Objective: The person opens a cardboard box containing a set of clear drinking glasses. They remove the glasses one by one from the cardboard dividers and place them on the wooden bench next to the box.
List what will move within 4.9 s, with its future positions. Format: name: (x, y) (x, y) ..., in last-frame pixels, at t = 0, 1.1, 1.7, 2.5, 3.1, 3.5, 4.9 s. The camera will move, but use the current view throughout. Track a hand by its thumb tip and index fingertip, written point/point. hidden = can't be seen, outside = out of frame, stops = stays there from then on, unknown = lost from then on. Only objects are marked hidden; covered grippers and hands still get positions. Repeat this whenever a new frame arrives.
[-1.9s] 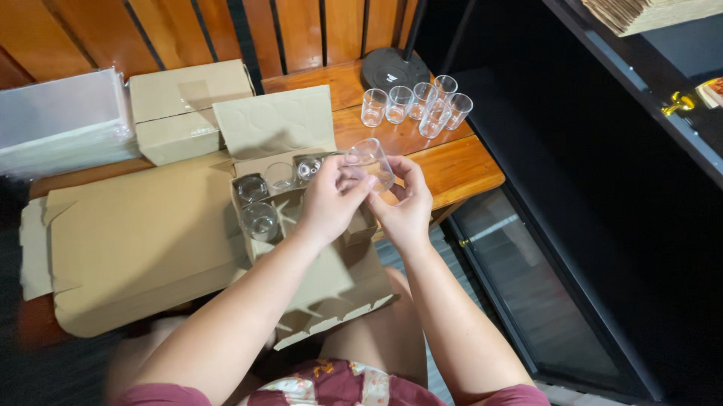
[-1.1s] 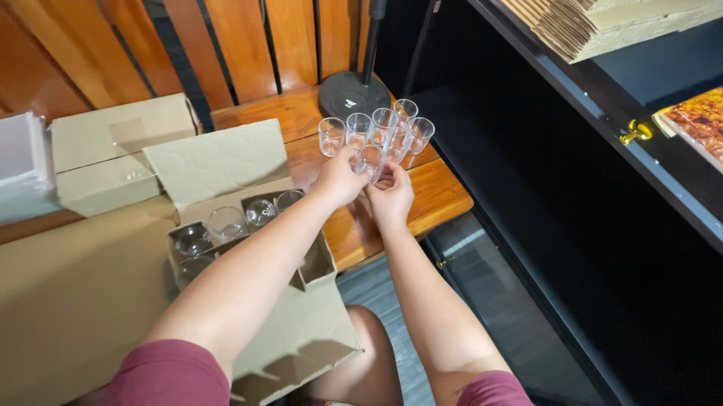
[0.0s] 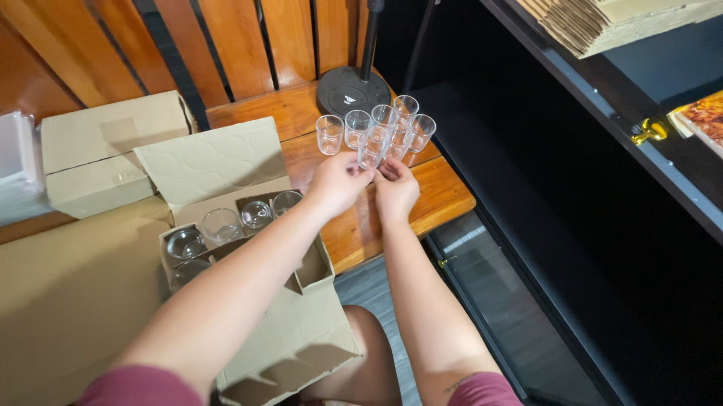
clear drinking glass: (190, 275) (194, 278) (195, 278) (195, 279) (195, 278) (195, 280) (323, 192)
left hand: (374, 173)/(367, 159) (185, 306)/(164, 274) (184, 305)/(169, 273) (186, 305)/(170, 272) (184, 307)/(169, 273) (183, 308)/(169, 275) (317, 219)/(304, 184)
right hand: (372, 170)/(390, 159) (202, 311)/(202, 259) (193, 305)/(196, 262) (200, 303)/(199, 261) (203, 302)/(201, 261) (201, 305)/(200, 263) (307, 218)/(336, 178)

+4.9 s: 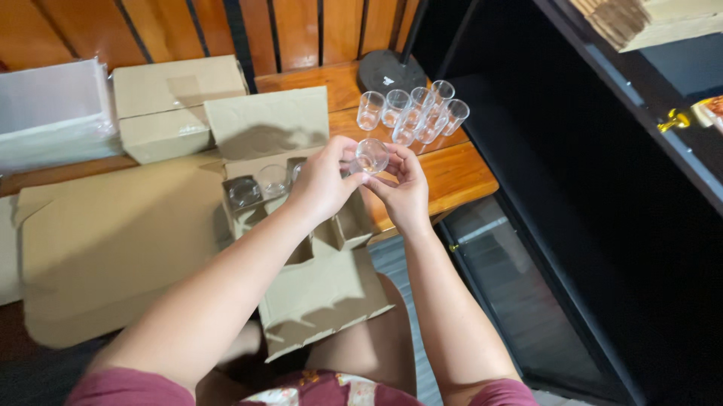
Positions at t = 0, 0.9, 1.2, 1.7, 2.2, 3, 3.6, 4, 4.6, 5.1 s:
clear drinking glass: (372, 157) (387, 124) (387, 124) (387, 125) (383, 131) stops
left hand: (366, 180)/(356, 148) (386, 143)/(372, 123) (386, 141)/(372, 123) (382, 139)/(372, 124) (337, 145)/(335, 131) (323, 183)/(325, 164) (321, 181)/(318, 164) (326, 181)/(321, 163) (329, 185)/(322, 165) (330, 186)/(322, 164)
right hand: (357, 178)/(385, 145) (380, 147)/(396, 133) (380, 146)/(396, 132) (382, 146)/(397, 135) (390, 149)/(395, 143) (347, 179)/(350, 161) (336, 190)/(343, 159) (345, 187)/(343, 159) (339, 185)/(339, 161) (338, 189)/(345, 162)

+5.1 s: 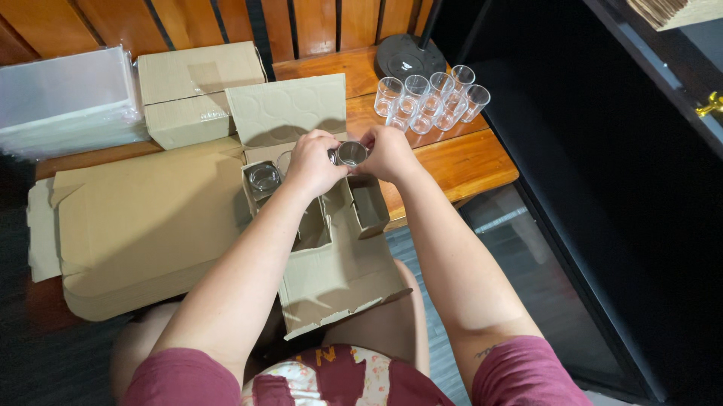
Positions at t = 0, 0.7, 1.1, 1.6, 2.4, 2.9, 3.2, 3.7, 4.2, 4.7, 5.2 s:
clear drinking glass: (350, 156) (375, 130) (427, 136) (486, 141) (485, 128) stops
left hand: (348, 170)/(341, 148) (373, 146)/(365, 114) (429, 145)/(418, 116) (487, 150)/(479, 126) (492, 140)/(474, 122) (493, 144)/(478, 125) (458, 141)/(452, 124) (317, 148)/(321, 132) (313, 165)/(316, 149) (319, 171)/(314, 149) (320, 172)/(316, 150)
right hand: (356, 172)/(363, 146) (370, 151)/(390, 114) (414, 156)/(438, 129) (469, 153)/(491, 140) (481, 137)/(495, 125) (477, 144)/(503, 127) (503, 146)/(513, 137) (365, 155)/(372, 138) (330, 175)/(332, 149) stops

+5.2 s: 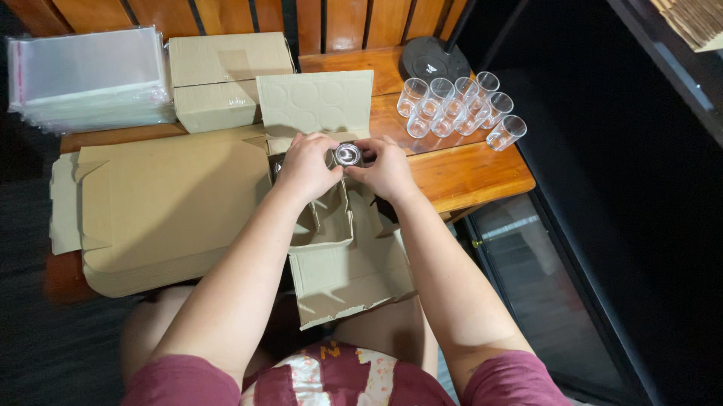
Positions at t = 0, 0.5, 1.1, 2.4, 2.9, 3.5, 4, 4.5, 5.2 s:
clear drinking glass: (347, 155) (347, 154) (349, 155) (396, 127) (453, 149) (477, 155) (488, 137) stops
left hand: (341, 168)/(339, 146) (340, 168)/(338, 145) (341, 168)/(339, 145) (390, 131)/(377, 130) (453, 154)/(438, 157) (480, 164)/(469, 139) (494, 155)/(481, 124) (488, 157)/(473, 136) (300, 138)/(294, 121)
right hand: (348, 169)/(358, 143) (348, 169)/(358, 143) (347, 169)/(359, 143) (387, 142)/(414, 117) (444, 170)/(478, 141) (472, 162)/(495, 152) (478, 149)/(503, 139) (479, 152)/(502, 140) (478, 148)/(486, 146)

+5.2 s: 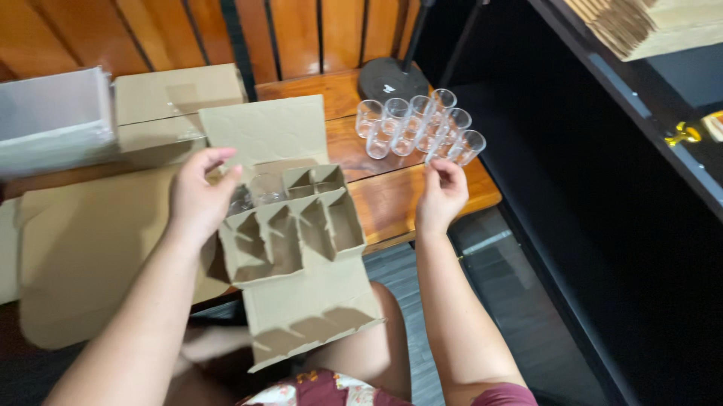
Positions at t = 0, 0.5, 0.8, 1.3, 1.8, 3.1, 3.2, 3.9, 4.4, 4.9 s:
left hand: (239, 169)/(233, 152) (268, 198)/(259, 171) (271, 196)/(262, 169) (249, 213)/(238, 179) (247, 372)/(236, 380) (248, 247)/(247, 242) (248, 246)/(247, 241) (247, 246)/(246, 242) (230, 215)/(223, 209) (260, 201)/(259, 176)
right hand: (429, 167)/(435, 164) (289, 188)/(283, 161) (280, 193)/(277, 168) (310, 207)/(310, 178) (376, 322)/(388, 316) (336, 220)/(341, 215) (339, 219)/(340, 215) (344, 219)/(341, 210) (346, 192)/(352, 176) (291, 193)/(276, 167)

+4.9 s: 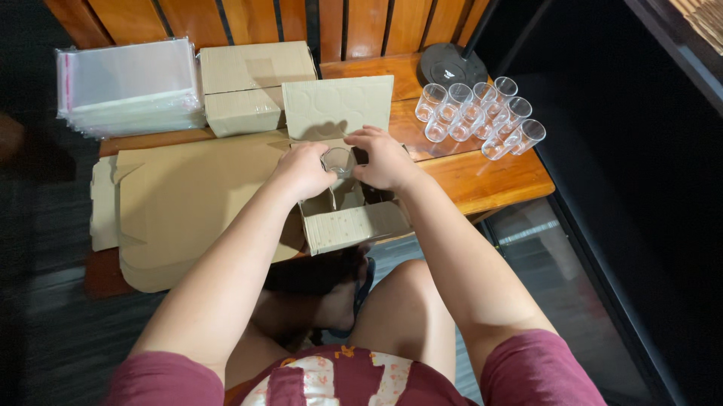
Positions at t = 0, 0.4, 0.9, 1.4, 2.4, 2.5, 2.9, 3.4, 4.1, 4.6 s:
clear drinking glass: (338, 164) (338, 161) (352, 128) (427, 153) (477, 147) (479, 145) (482, 143) (484, 141) (478, 143) (478, 143)
left hand: (330, 174)/(327, 150) (333, 180)/(331, 162) (351, 149)/(343, 113) (426, 170)/(414, 141) (481, 160)/(468, 140) (481, 158)/(466, 139) (483, 155)/(465, 137) (477, 154)/(467, 140) (302, 161)/(300, 148) (296, 183)/(292, 164)
right hand: (359, 168)/(345, 143) (353, 174)/(343, 151) (353, 149)/(352, 119) (416, 181)/(431, 139) (468, 160)/(490, 146) (470, 158)/(491, 145) (476, 155)/(496, 145) (478, 161)/(496, 150) (460, 139)/(463, 147) (340, 163)/(331, 159)

